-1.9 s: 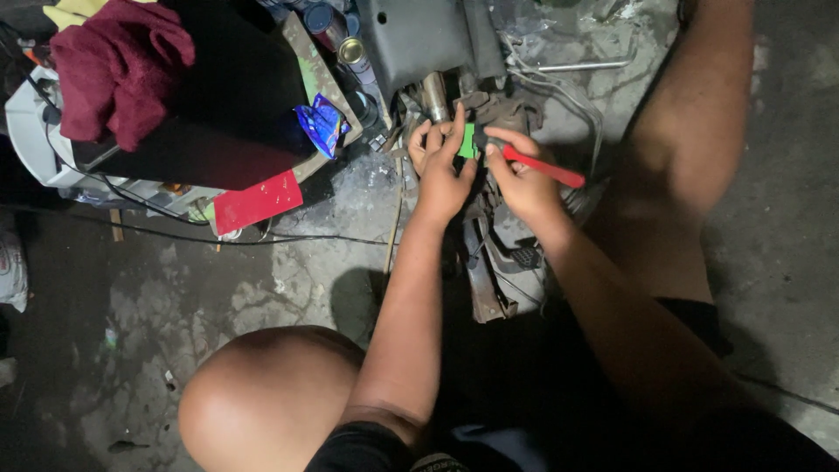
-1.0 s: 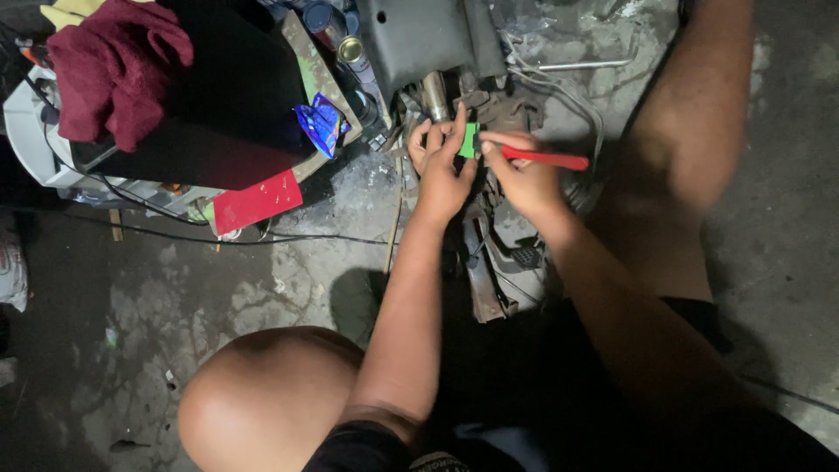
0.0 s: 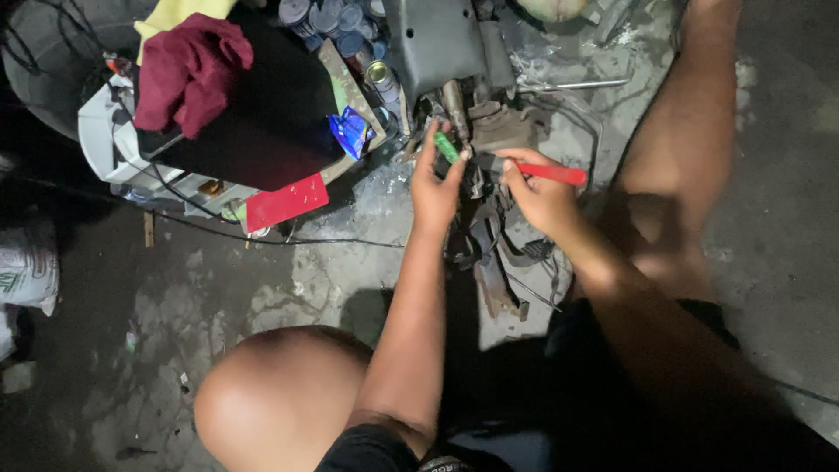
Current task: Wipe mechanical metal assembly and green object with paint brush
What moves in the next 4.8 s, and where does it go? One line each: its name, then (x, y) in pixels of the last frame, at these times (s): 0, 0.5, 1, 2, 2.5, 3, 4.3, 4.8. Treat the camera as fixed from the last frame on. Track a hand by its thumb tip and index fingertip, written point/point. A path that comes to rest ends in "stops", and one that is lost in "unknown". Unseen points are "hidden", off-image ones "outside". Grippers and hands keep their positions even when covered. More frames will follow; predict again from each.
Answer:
red-handled paint brush: (530, 169) (502, 203) (498, 215) (504, 233) (505, 232) (506, 235) (517, 228) (519, 222)
green plastic connector: (446, 147) (410, 178) stops
left hand: (465, 155)/(433, 119) (410, 186)/(409, 185) (476, 251)/(456, 255) (464, 300)/(462, 294) (463, 317)/(461, 312) (477, 281)/(465, 283) outside (485, 299)/(471, 259)
right hand: (504, 167)/(494, 154) (496, 200)/(485, 178) (492, 218)/(483, 206) (492, 233)/(479, 223) (489, 235)/(490, 240) (503, 239)/(493, 249) (508, 237)/(503, 227) (508, 224)/(509, 214)

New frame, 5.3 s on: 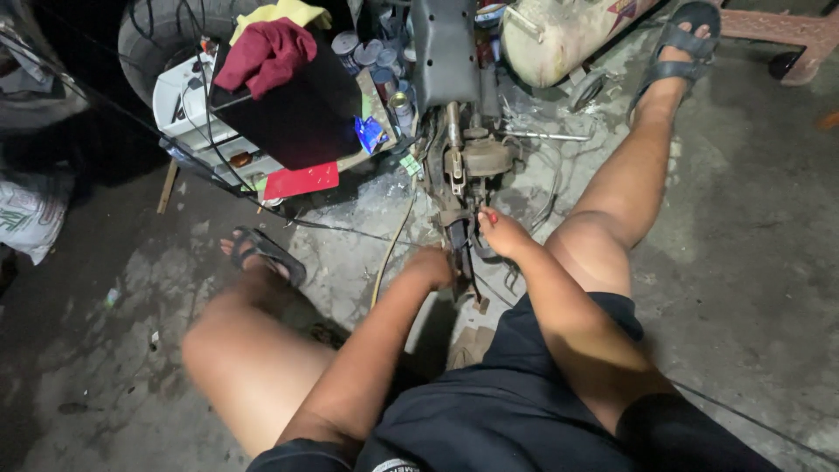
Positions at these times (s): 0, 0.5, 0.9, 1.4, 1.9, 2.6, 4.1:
red-handled paint brush: (490, 216) (487, 215) (492, 211) (548, 180) (532, 208) (532, 186) (490, 159)
left hand: (455, 274)/(445, 255) (445, 285)/(444, 263) (450, 278)/(443, 278) (454, 285)/(446, 270) (458, 284)/(449, 267) (457, 288)/(447, 264) (460, 198)/(452, 200)
right hand: (481, 211)/(486, 210) (481, 211)/(485, 210) (481, 207)/(483, 211) (552, 173)/(542, 171) (551, 197)/(536, 201) (552, 178)/(531, 184) (488, 158)/(478, 150)

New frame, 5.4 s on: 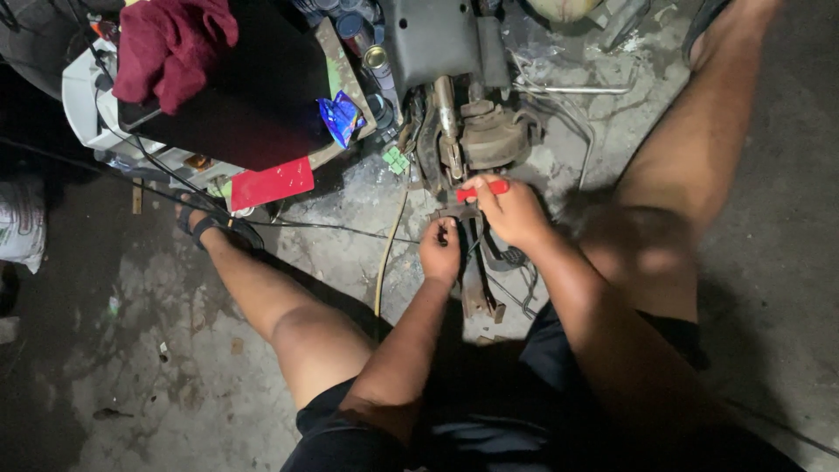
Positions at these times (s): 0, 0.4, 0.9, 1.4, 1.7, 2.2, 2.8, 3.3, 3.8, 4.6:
red-handled paint brush: (477, 191) (481, 171) (483, 167) (478, 175) (479, 175) (475, 191) (480, 177) (485, 169) (495, 173) (488, 201)
black wired plug: (443, 235) (445, 221) (439, 257) (439, 257) (439, 257) (439, 257) (439, 257) (439, 257) (439, 257) (444, 204)
left hand: (450, 222)/(451, 226) (454, 210)/(446, 208) (335, 240)/(328, 242) (311, 293)/(292, 292) (311, 288)/(298, 290) (314, 286)/(304, 284) (311, 306)/(310, 308) (282, 317)/(296, 311) (327, 302)/(310, 307) (467, 206)/(452, 195)
right hand: (483, 183)/(468, 189) (492, 168)/(476, 158) (496, 165)/(483, 152) (488, 176)/(479, 160) (489, 175)/(480, 161) (483, 183)/(473, 174) (496, 166)/(472, 168) (506, 157)/(481, 163) (504, 169)/(484, 165) (486, 193)/(483, 211)

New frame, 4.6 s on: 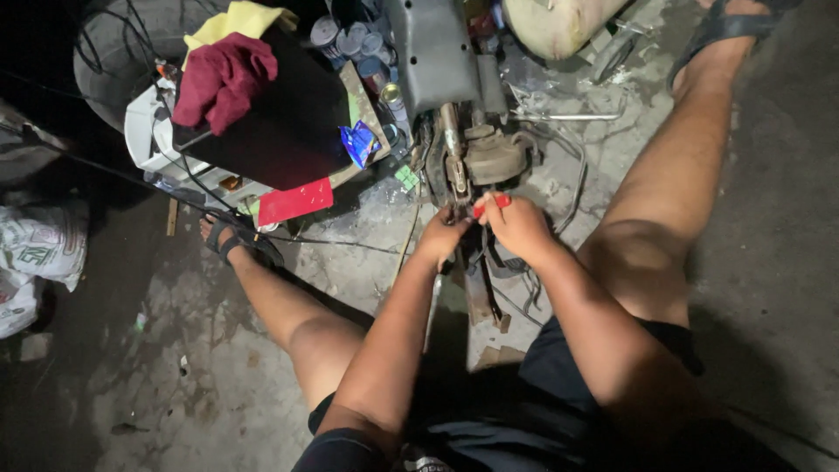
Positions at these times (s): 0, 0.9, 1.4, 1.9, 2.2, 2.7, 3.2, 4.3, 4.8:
red-handled paint brush: (488, 206) (488, 203) (485, 204) (484, 208) (487, 215) (488, 229) (515, 235) (516, 243) (512, 230)
black wired plug: (451, 216) (459, 227) (462, 223) (461, 228) (448, 253) hidden hidden (449, 299) (449, 299)
left hand: (472, 217)/(459, 209) (455, 215)/(456, 209) (459, 211)/(456, 210) (456, 218)/(455, 219) (455, 243)/(455, 240) (478, 324)/(465, 285) (480, 320)/(459, 277) (477, 323)/(464, 283) (480, 325)/(465, 285)
right hand: (486, 197)/(484, 216) (489, 197)/(477, 198) (487, 196)/(476, 201) (484, 200)/(478, 204) (481, 208)/(469, 209) (478, 225)/(478, 233) (506, 235)/(504, 231) (507, 241)/(506, 257) (513, 228)/(505, 226)

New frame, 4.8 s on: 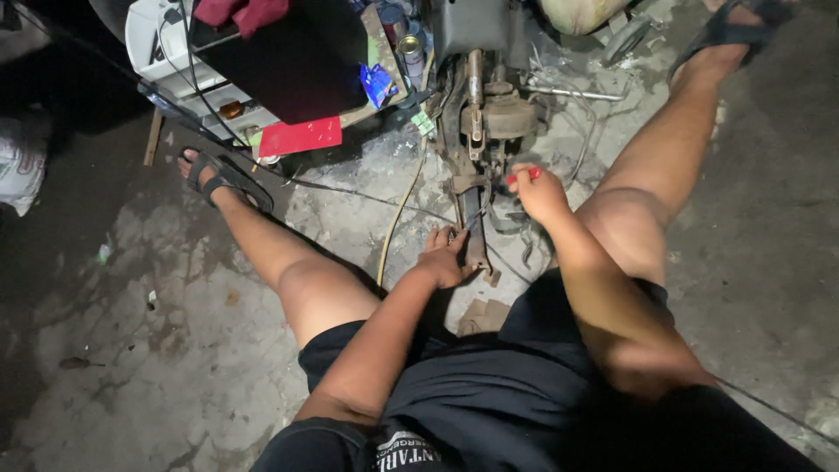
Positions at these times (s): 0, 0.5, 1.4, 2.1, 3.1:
red-handled paint brush: (519, 177) (503, 171) (495, 179) (518, 170) (499, 165)
right hand: (522, 173)/(512, 174) (501, 168)/(497, 165) (494, 173)/(492, 177) (511, 164)/(512, 163) (500, 164)/(492, 162)

